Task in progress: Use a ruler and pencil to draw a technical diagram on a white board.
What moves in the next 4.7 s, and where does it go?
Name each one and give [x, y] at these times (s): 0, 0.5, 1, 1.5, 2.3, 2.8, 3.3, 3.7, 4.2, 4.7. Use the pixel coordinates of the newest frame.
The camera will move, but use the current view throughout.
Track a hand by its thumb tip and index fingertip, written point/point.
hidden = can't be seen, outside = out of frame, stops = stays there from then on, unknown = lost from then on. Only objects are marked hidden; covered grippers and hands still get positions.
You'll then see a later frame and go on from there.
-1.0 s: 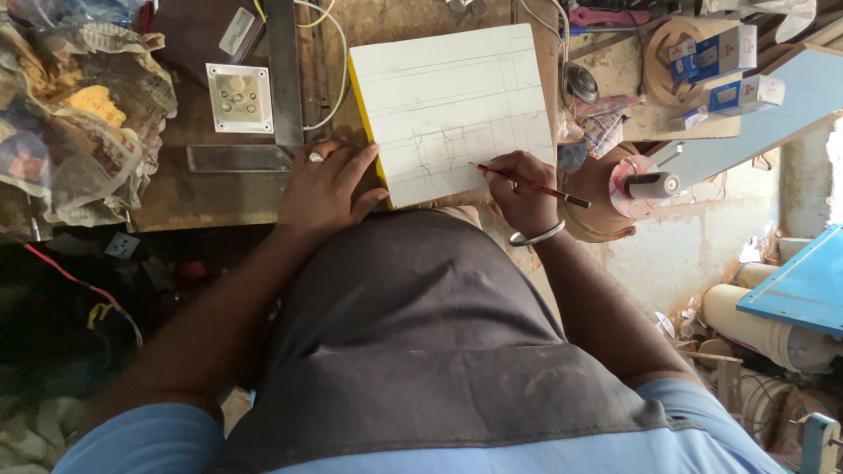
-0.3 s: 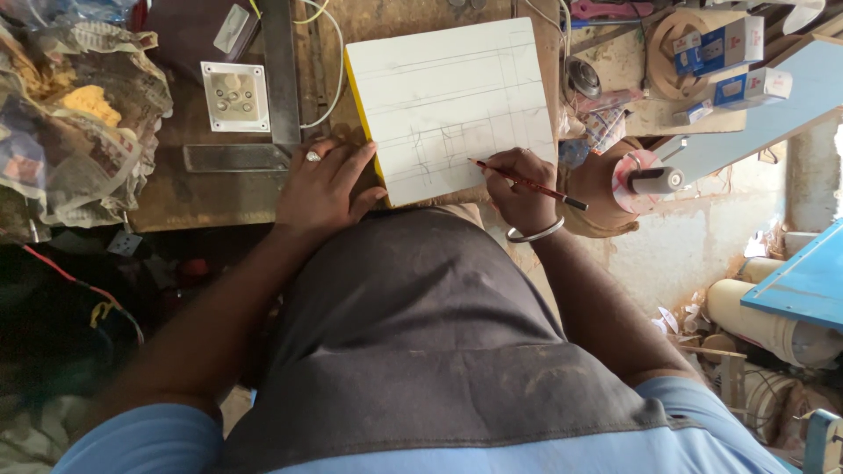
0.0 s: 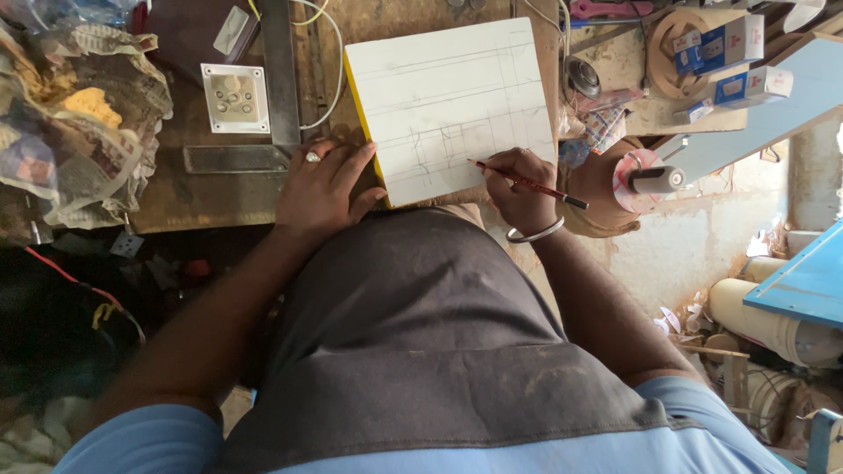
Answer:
white board with yellow edges: [449, 112] [449, 112] [449, 112] [449, 112] [453, 114] [453, 118] [454, 123] [454, 135] [455, 139] [502, 160]
red pencil: [528, 183] [531, 183] [529, 183] [532, 182] [528, 205] [566, 196] [553, 223] [574, 208] [561, 113] [601, 193]
left hand: [384, 193]/[369, 142] [383, 193]/[367, 143] [384, 193]/[369, 142] [383, 193]/[369, 141] [384, 196]/[369, 143] [380, 200]/[367, 145] [383, 208]/[359, 137] [386, 210]/[357, 136] [387, 211]/[362, 139] [384, 202]/[370, 154]
right hand: [492, 171]/[492, 165] [495, 172]/[494, 167] [492, 170]/[492, 165] [496, 172]/[495, 168] [487, 187]/[480, 179] [546, 170]/[556, 149] [533, 204]/[542, 185] [553, 169]/[551, 161] [537, 97]/[547, 78] [582, 170]/[581, 167]

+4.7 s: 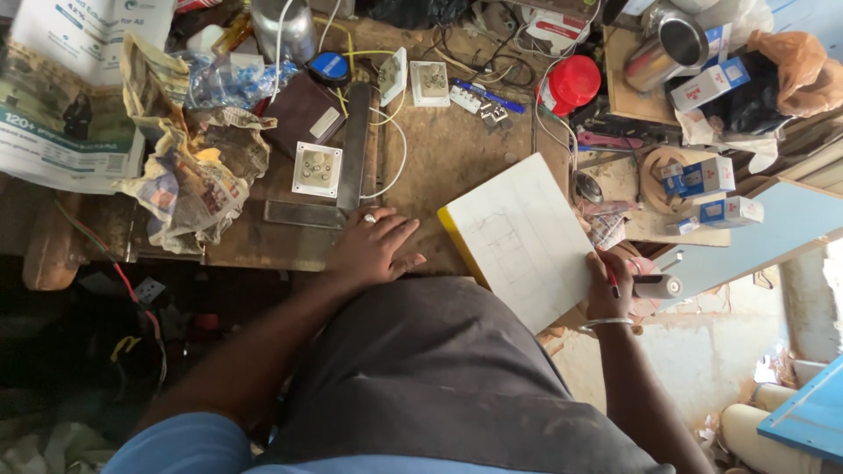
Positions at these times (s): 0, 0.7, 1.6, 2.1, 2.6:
white board with yellow edges: [522, 242] [530, 207] [491, 205] [476, 184] [462, 163]
red pencil: [611, 278] [587, 309] [562, 267] [519, 266] [527, 232]
left hand: [421, 260]/[414, 220] [422, 258]/[418, 214] [423, 257]/[421, 209] [421, 222]/[410, 181] [333, 235]/[327, 203]
right hand: [593, 256]/[593, 255] [530, 304]/[552, 280] [541, 253]/[571, 216] [506, 262]/[517, 237] [506, 226]/[536, 191]

